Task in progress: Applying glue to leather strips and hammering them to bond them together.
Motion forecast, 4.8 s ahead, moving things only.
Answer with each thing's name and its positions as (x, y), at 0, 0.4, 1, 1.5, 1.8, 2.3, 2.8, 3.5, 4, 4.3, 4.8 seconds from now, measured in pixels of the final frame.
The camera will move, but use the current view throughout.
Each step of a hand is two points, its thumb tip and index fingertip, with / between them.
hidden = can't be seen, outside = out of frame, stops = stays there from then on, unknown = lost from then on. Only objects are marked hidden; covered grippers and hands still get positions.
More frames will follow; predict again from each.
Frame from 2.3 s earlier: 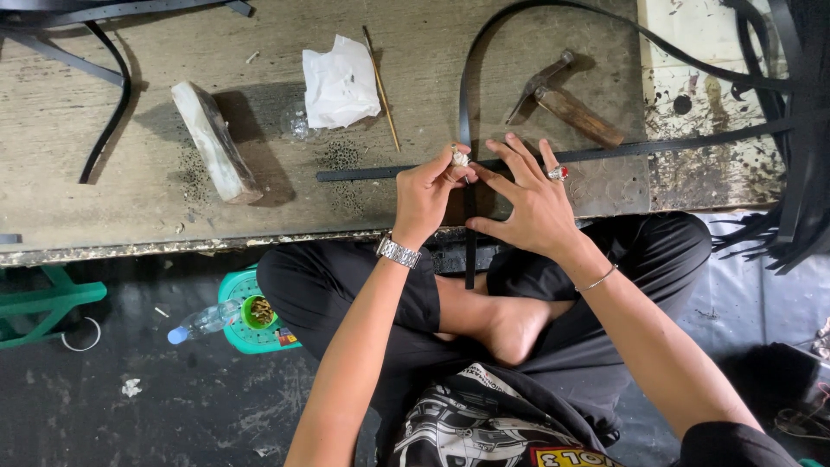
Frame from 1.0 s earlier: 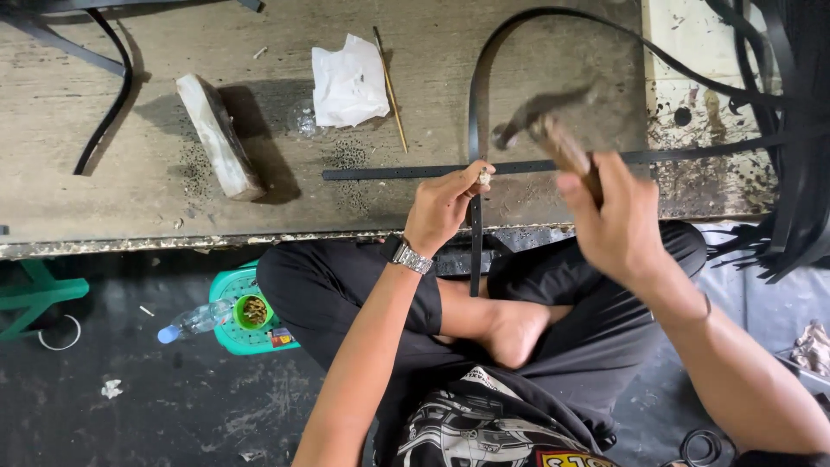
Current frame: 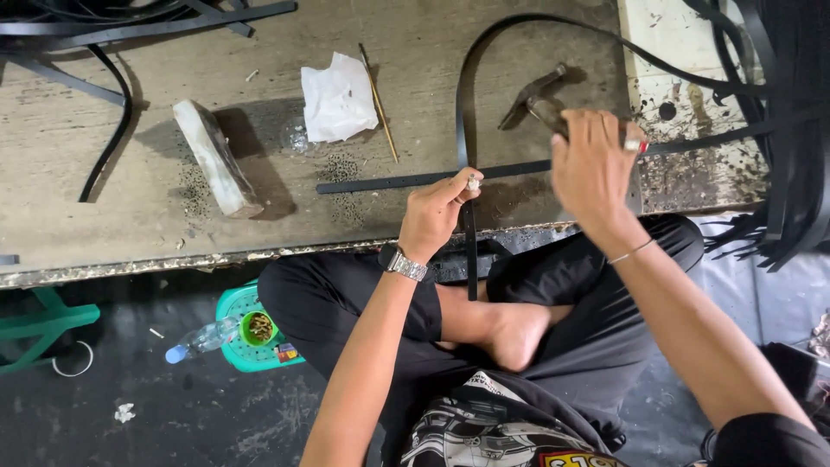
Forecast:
wooden-handled hammer: (554, 119) (554, 117) (554, 117) (554, 117) (554, 117) (554, 117) (554, 117) (554, 115) (516, 172) (512, 171) (530, 115)
metal punch with white wrapped top: (473, 185) (434, 160) (428, 158) (449, 165) (452, 168) (457, 170) (457, 166) (466, 177) (472, 182) (473, 185) (469, 177)
left hand: (475, 188)/(480, 166) (424, 155)/(430, 141) (418, 155)/(421, 136) (449, 165)/(451, 150) (454, 167)/(457, 153) (460, 169)/(468, 156) (458, 166)/(467, 151) (466, 179)/(472, 158) stops
right hand: (559, 135)/(568, 114) (465, 209)/(471, 168) (465, 216)/(468, 171) (466, 221)/(470, 176) (465, 222)/(471, 178) (465, 223)/(474, 181) (466, 224)/(474, 183) (559, 131)/(577, 115) (522, 202)/(539, 177) (511, 200)/(537, 195) (515, 162)/(519, 116)

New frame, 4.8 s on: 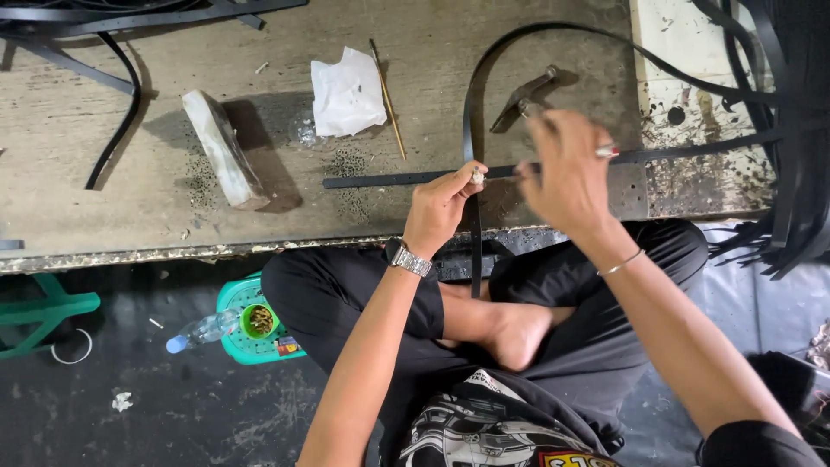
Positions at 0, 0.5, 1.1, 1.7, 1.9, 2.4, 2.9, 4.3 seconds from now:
metal punch with white wrapped top: (477, 178) (468, 172) (469, 180) (447, 166) (449, 166) (438, 162) (455, 171) (467, 181)
long black leather strip: (493, 48) (493, 48) (492, 61) stops
left hand: (477, 181)/(485, 160) (470, 173)/(479, 156) (469, 176)/(476, 159) (440, 161)/(444, 146) (444, 161)/(447, 146) (432, 158)/(434, 141) (458, 170)/(459, 154) (476, 184)/(477, 167)
right hand: (523, 164)/(529, 118) (481, 241)/(501, 241) (487, 267)/(488, 269) (471, 223)/(475, 174) (468, 227)/(476, 179) (468, 232)/(475, 185) (477, 235)/(476, 181) (469, 229)/(474, 177)

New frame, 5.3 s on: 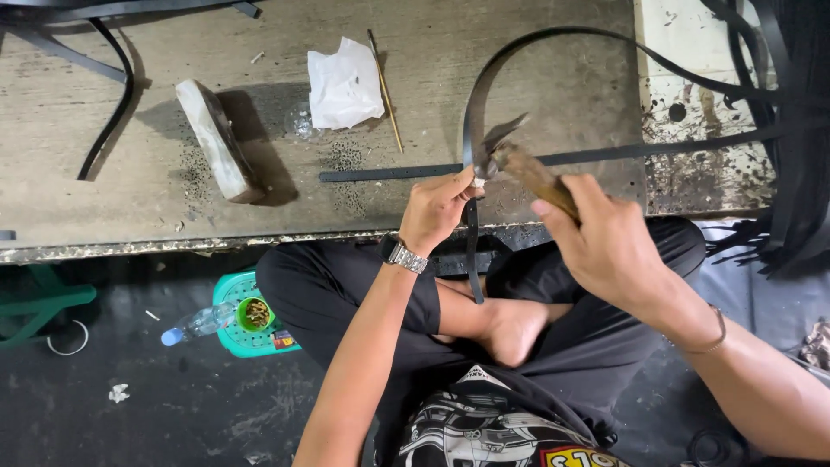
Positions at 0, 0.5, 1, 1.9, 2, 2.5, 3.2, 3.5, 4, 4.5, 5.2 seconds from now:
wooden-handled hammer: (529, 171) (564, 126) (542, 113) stops
metal punch with white wrapped top: (479, 183) (475, 183) (457, 165) (460, 161) (460, 160) (465, 170) (427, 157) (426, 157) (452, 167) (455, 168) (465, 173)
long black leather strip: (495, 58) (495, 58) (495, 58) (495, 58) (491, 55) (470, 82) stops
left hand: (476, 183)/(482, 161) (478, 185)/(481, 163) (455, 162)/(463, 150) (459, 162)/(465, 145) (458, 159)/(464, 145) (473, 173)/(470, 150) (422, 154)/(418, 133) (419, 154)/(415, 132) (453, 166)/(457, 150) (459, 169)/(460, 152) (472, 175)/(471, 154)
right hand: (528, 207)/(550, 188) (565, 151)/(590, 135) (465, 217)/(473, 166) (480, 252)/(492, 238) (473, 256)/(477, 246) (493, 212)/(499, 197) (461, 221)/(468, 166) (461, 221)/(466, 164) (464, 222)/(463, 165) (462, 222)/(464, 167) (503, 166)/(514, 129)

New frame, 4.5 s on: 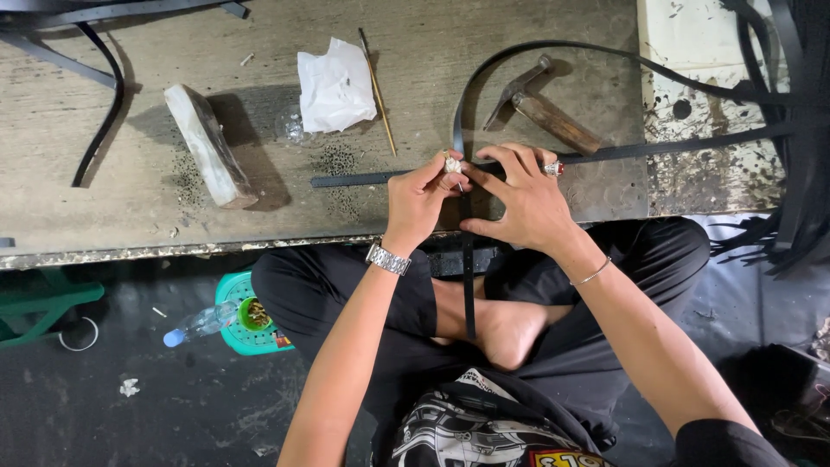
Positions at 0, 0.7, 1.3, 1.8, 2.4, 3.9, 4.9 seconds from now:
wooden-handled hammer: (545, 114) (545, 114) (544, 162) (531, 180) (565, 108) (565, 108) (556, 103)
metal punch with white wrapped top: (454, 170) (464, 176) (471, 181) (476, 186) (471, 182) (454, 168) (465, 176)
left hand: (459, 170)/(459, 153) (472, 177)/(471, 156) (474, 183)/(478, 160) (477, 187)/(480, 167) (478, 186)/(480, 167) (463, 170)/(462, 151) (473, 178)/(474, 159)
right hand: (462, 225)/(463, 168) (505, 167)/(516, 128) (538, 190)/(560, 190) (531, 211)/(556, 204) (470, 205)/(464, 152) (463, 224)/(468, 171) (552, 125)/(574, 99)

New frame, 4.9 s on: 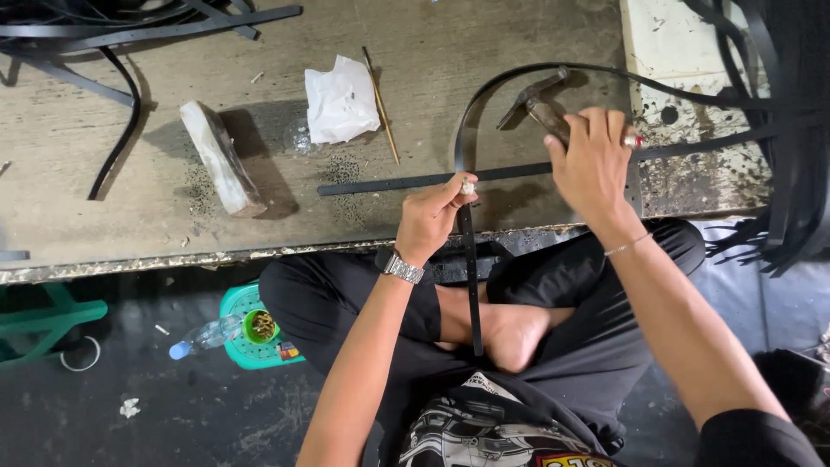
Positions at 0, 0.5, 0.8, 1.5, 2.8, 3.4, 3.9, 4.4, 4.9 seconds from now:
wooden-handled hammer: (551, 122) (516, 194) (516, 196) (558, 136) (558, 136) (558, 136) (558, 136) (556, 151) (506, 195)
metal punch with white wrapped top: (467, 189) (471, 196) (476, 196) (457, 181) (435, 176) (450, 179) (459, 184) (467, 194) (471, 197)
left hand: (475, 191)/(476, 173) (475, 196)/(479, 172) (479, 196)/(480, 175) (465, 183)/(471, 175) (432, 172)/(434, 154) (452, 179)/(454, 163) (468, 187)/(467, 168) (469, 192)/(471, 172) (472, 194)/(476, 171)
right hand: (548, 142)/(568, 119) (511, 222)/(538, 215) (527, 222)/(550, 215) (461, 223)/(467, 175) (459, 237)/(465, 181) (461, 238)/(470, 185) (474, 218)/(484, 173) (546, 177)/(569, 167) (500, 225)/(527, 206)

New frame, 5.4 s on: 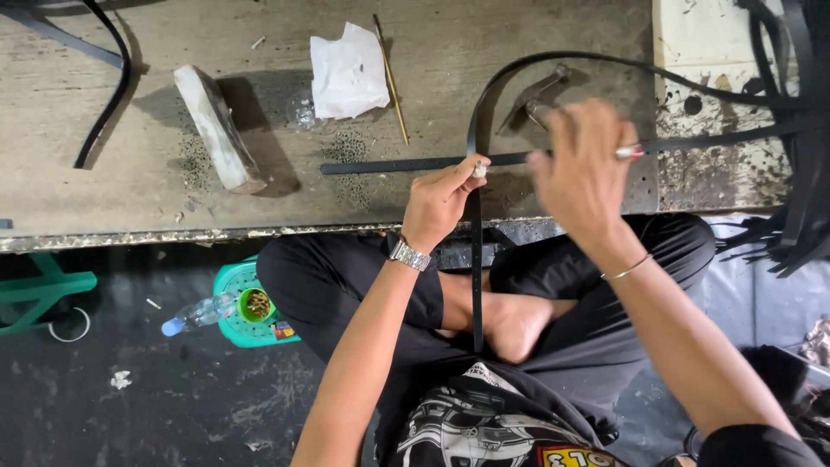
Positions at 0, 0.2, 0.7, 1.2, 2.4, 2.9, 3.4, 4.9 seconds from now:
wooden-handled hammer: (547, 114) (547, 114) (547, 114) (547, 114) (547, 114) (547, 114) (547, 114) (531, 164)
metal punch with white wrapped top: (480, 171) (468, 164) (441, 150) (413, 143) (456, 159) (458, 158) (461, 160) (477, 169)
left hand: (482, 172)/(486, 151) (480, 168)/(481, 161) (438, 146)/(440, 128) (404, 140)/(403, 120) (456, 158)/(460, 141) (458, 159)/(461, 142) (462, 158)/(465, 141) (479, 169)/(482, 149)
right hand: (537, 152)/(549, 111) (466, 199)/(475, 150) (466, 212)/(476, 165) (463, 217)/(473, 170) (468, 221)/(476, 173) (469, 221)/(480, 175) (469, 221)/(480, 175) (532, 195)/(554, 192)

